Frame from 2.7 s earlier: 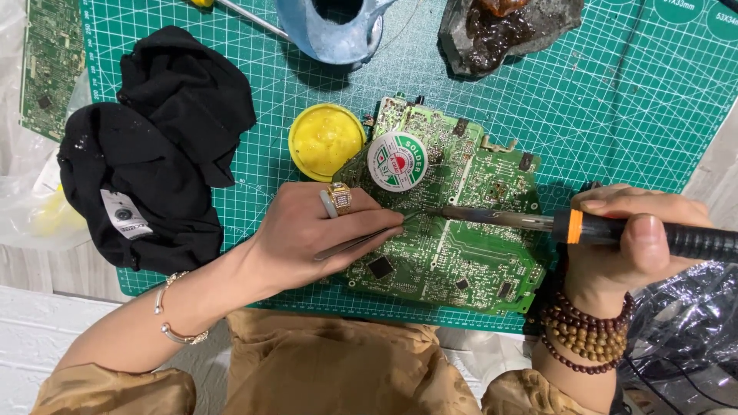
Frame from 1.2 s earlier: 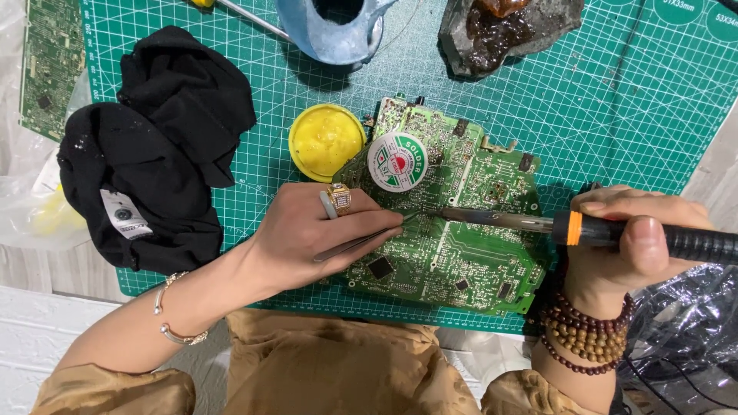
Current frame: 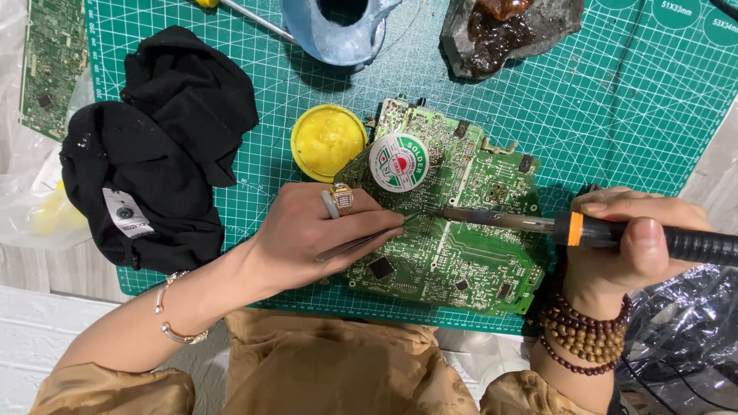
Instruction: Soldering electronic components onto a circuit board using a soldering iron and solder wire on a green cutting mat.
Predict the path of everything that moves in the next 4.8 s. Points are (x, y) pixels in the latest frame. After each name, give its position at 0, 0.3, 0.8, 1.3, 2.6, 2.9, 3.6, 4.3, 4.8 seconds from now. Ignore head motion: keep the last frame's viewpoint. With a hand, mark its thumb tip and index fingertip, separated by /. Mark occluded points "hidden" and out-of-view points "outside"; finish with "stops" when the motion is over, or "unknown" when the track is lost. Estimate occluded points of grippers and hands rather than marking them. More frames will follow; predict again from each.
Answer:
black and orange soldering iron: (575, 229) (576, 229) (577, 228) (572, 225) (632, 159) (606, 177) (608, 236) (666, 238) outside
metal tweezers: (362, 239) (362, 239) (361, 238) (361, 237) (328, 270) (329, 243) (339, 170) hidden hidden
large green circuit board: (444, 216) (444, 216) (444, 216) (444, 216) (444, 216) (453, 219) (443, 255) (495, 297) (494, 296)
small solder wire spool with white and green label: (399, 163) (399, 163) (399, 163) (399, 163) (399, 163) (399, 163) (399, 163) (399, 163) (543, 150)
left hand: (389, 229)/(397, 221) (387, 229)/(395, 221) (388, 229)/(396, 220) (387, 229)/(396, 221) (360, 273)/(358, 260) (369, 256)/(372, 241) (398, 163)/(403, 152) (462, 175)/(494, 174) (547, 177)/(541, 118)
right hand: (648, 218)/(617, 213) (649, 220)/(616, 214) (651, 216)/(616, 212) (648, 213)/(615, 208) (699, 151)/(650, 150) (668, 167)/(625, 168) (679, 239)/(633, 232) outside/(691, 241) outside

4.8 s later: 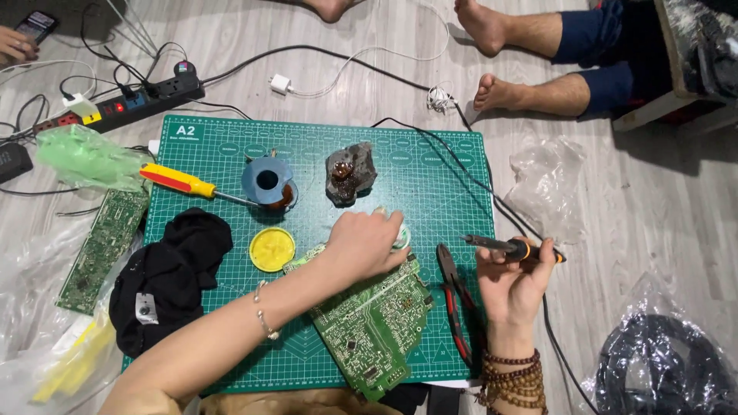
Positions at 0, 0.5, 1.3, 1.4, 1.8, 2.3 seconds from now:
black and orange soldering iron: (517, 248) (517, 241) (496, 240) (491, 245) (476, 263) (463, 283)
large green circuit board: (363, 311) (363, 311) (348, 275) (346, 278) (345, 293) (330, 287)
small solder wire spool with white and green label: (399, 237) (415, 203) stops
left hand: (403, 249)/(389, 222) (363, 248)/(353, 254) (308, 266)/(308, 260) (308, 259)/(308, 248) (326, 251)/(316, 245) (287, 341)/(300, 320)
right hand: (555, 240)/(526, 243) (553, 232)/(522, 235) (533, 227)/(505, 235) (529, 230)/(499, 235) (504, 242)/(479, 250) (489, 258)/(475, 269)

